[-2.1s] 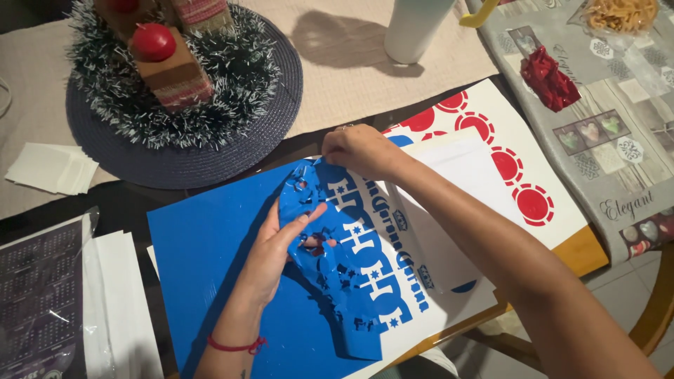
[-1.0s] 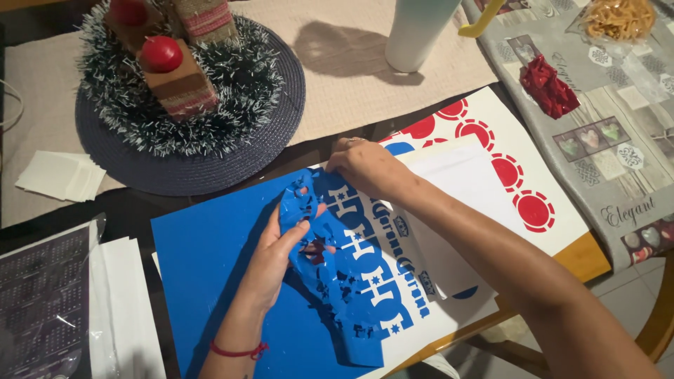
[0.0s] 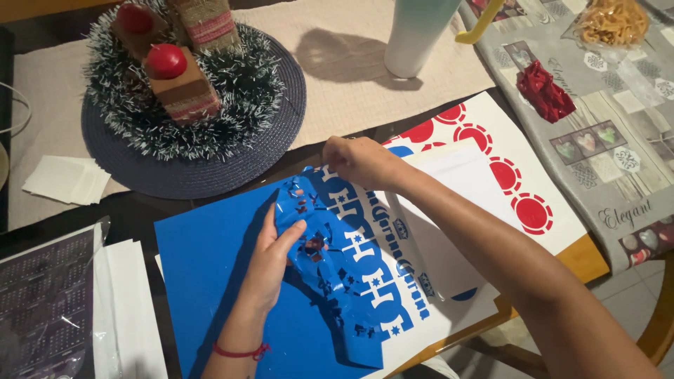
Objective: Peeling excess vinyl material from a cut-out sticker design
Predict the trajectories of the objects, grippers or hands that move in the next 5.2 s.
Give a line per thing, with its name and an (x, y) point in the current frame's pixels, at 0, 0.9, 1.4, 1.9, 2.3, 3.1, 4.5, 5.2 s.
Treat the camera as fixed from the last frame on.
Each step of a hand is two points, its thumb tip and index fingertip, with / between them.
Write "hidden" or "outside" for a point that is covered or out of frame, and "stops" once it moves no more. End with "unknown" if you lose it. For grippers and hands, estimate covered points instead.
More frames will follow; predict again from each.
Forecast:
blue excess vinyl strip: (326, 267) (320, 262) (318, 264) (318, 264) (329, 260) (328, 255) (324, 245) (320, 250)
white paper sheet: (463, 204) (463, 204) (449, 224) (450, 221) (509, 220) (423, 245) (412, 237) (412, 237)
left hand: (310, 223)/(287, 192) (292, 221)/(275, 193) (291, 219)/(279, 195) (287, 218)/(280, 199) (299, 210)/(284, 187) (301, 205)/(286, 184) (294, 209)/(290, 192) (288, 221)/(278, 199)
right hand: (340, 167)/(328, 160) (356, 173)/(343, 166) (401, 161)/(399, 152) (400, 149)/(407, 149) (500, 116)/(493, 138) (358, 160)/(369, 163) (315, 160)/(312, 162) (301, 164)/(301, 163)

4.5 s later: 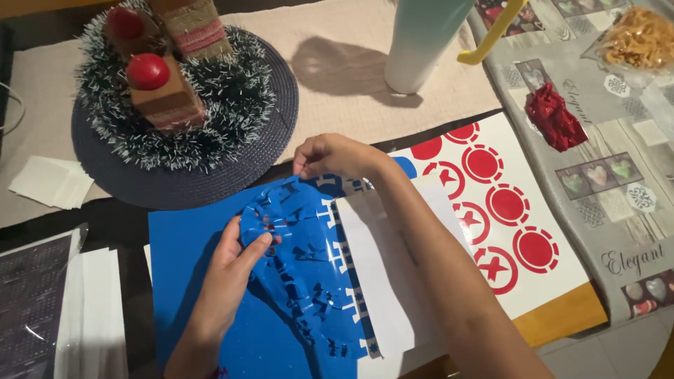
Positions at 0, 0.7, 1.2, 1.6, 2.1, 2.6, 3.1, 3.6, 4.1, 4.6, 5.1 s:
blue excess vinyl strip: (300, 268) (296, 273) (295, 272) (298, 275) (286, 256) (299, 274) (301, 284) (300, 285) (299, 286) (304, 282) (304, 281)
left hand: (268, 232)/(269, 210) (261, 243)/(257, 216) (260, 244)/(260, 218) (258, 243)/(242, 216) (254, 236)/(253, 212) (249, 243)/(249, 209) (247, 243)/(251, 205) (263, 242)/(266, 220) (259, 243)/(260, 232) (284, 248)/(282, 257) (284, 245)/(270, 220)
right hand: (301, 176)/(297, 178) (286, 180)/(285, 180) (285, 175)/(286, 176) (282, 174)/(282, 176) (281, 168)/(282, 171) (282, 168)/(273, 168) (254, 199)/(243, 191) (257, 186)/(250, 187) (260, 190)/(260, 193) (272, 189)/(244, 179) (278, 185)/(249, 162)

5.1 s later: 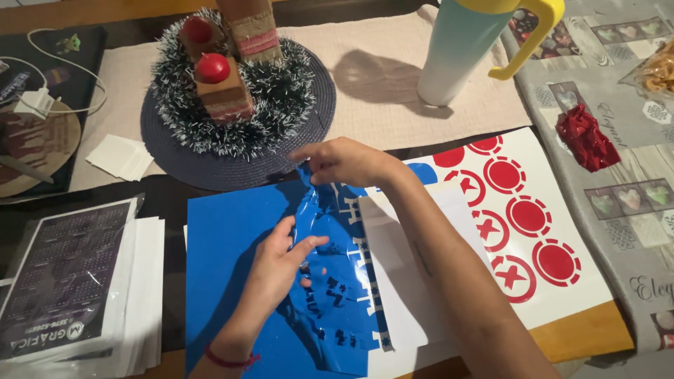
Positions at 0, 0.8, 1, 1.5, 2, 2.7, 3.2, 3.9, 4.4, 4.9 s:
left hand: (315, 233)/(303, 211) (308, 238)/(298, 209) (307, 237)/(304, 217) (317, 237)/(304, 219) (338, 335)/(350, 320) (333, 339)/(324, 328) (336, 342)/(333, 315) (294, 271)/(297, 256) (316, 188)/(320, 191) (314, 195)/(315, 196)
right hand: (313, 180)/(289, 157) (313, 179)/(300, 176) (315, 172)/(305, 162) (325, 203)/(316, 203) (327, 205)/(317, 203) (325, 203)/(316, 199) (338, 204)/(316, 204) (333, 205)/(317, 200) (326, 208)/(318, 210) (351, 164)/(337, 160)

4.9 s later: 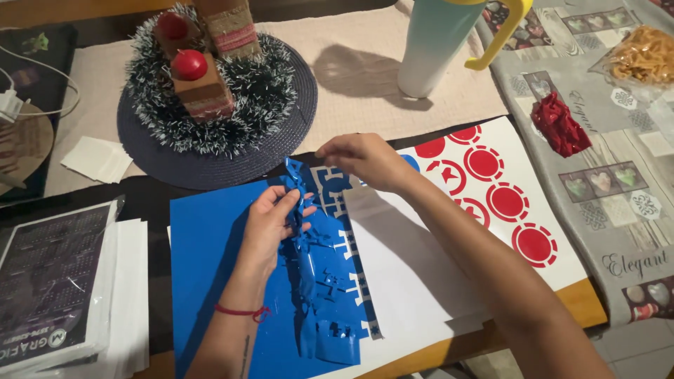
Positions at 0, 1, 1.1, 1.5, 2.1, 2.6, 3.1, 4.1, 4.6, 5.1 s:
left hand: (297, 191)/(298, 192) (297, 196)/(293, 193) (296, 195)/(293, 191) (294, 235)/(299, 228) (309, 249)/(297, 231) (304, 251)/(303, 234) (302, 289)/(318, 275) (319, 295)/(306, 262) (318, 300)/(297, 260) (314, 301)/(301, 260)
right hand: (333, 159)/(319, 155) (307, 237)/(324, 234) (311, 234)/(319, 231) (319, 226)/(322, 240) (323, 267)/(348, 268) (334, 323)/(339, 323) (336, 330)/(335, 336) (337, 322)/(348, 318) (337, 359)/(364, 331) (365, 354)/(363, 348)

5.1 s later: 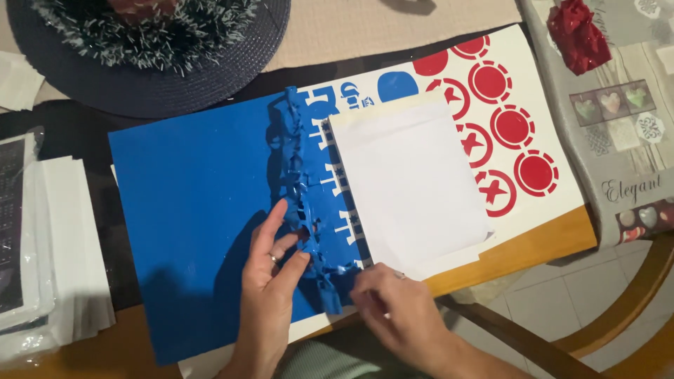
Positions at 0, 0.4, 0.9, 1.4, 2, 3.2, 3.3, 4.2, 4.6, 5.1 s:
left hand: (300, 247)/(282, 202) (313, 267)/(280, 205) (329, 267)/(286, 207) (320, 259)/(293, 203) (293, 240)/(286, 203) (290, 164)/(287, 147) (288, 165)/(288, 149) (270, 150)/(289, 147) (267, 146)/(284, 144) (276, 153)/(283, 146)
right hand: (358, 298)/(357, 293) (335, 326)/(356, 293) (361, 299)/(357, 273) (362, 292)/(365, 275) (349, 292)/(350, 272) (297, 170)/(312, 166) (295, 172)/(316, 158) (283, 96)/(272, 96) (266, 100)/(260, 101) (260, 102)/(255, 105)

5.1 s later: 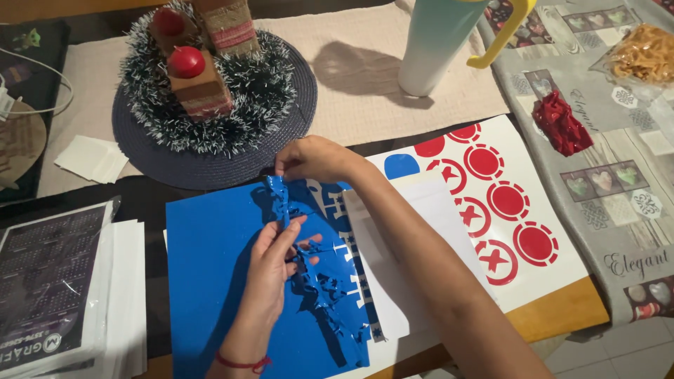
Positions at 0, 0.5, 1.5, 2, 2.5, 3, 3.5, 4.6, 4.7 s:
blue excess vinyl strip: (311, 267) (313, 267) (310, 269) (307, 272) (307, 270) (303, 271) (302, 270) (296, 273) (296, 274)
left hand: (296, 222)/(302, 215) (291, 219)/(294, 221) (282, 215)/(284, 223) (275, 220)/(282, 227) (271, 223)/(283, 230) (264, 224)/(277, 232) (262, 224)/(277, 231) (254, 225)/(275, 232) (254, 224)/(275, 232)
right hand: (286, 178)/(281, 180) (327, 192)/(326, 193) (337, 217)/(321, 213) (348, 253)/(339, 250) (354, 259)/(335, 256) (356, 265)/(338, 258) (369, 310)/(353, 304) (376, 321)/(353, 319) (375, 321)/(353, 318)

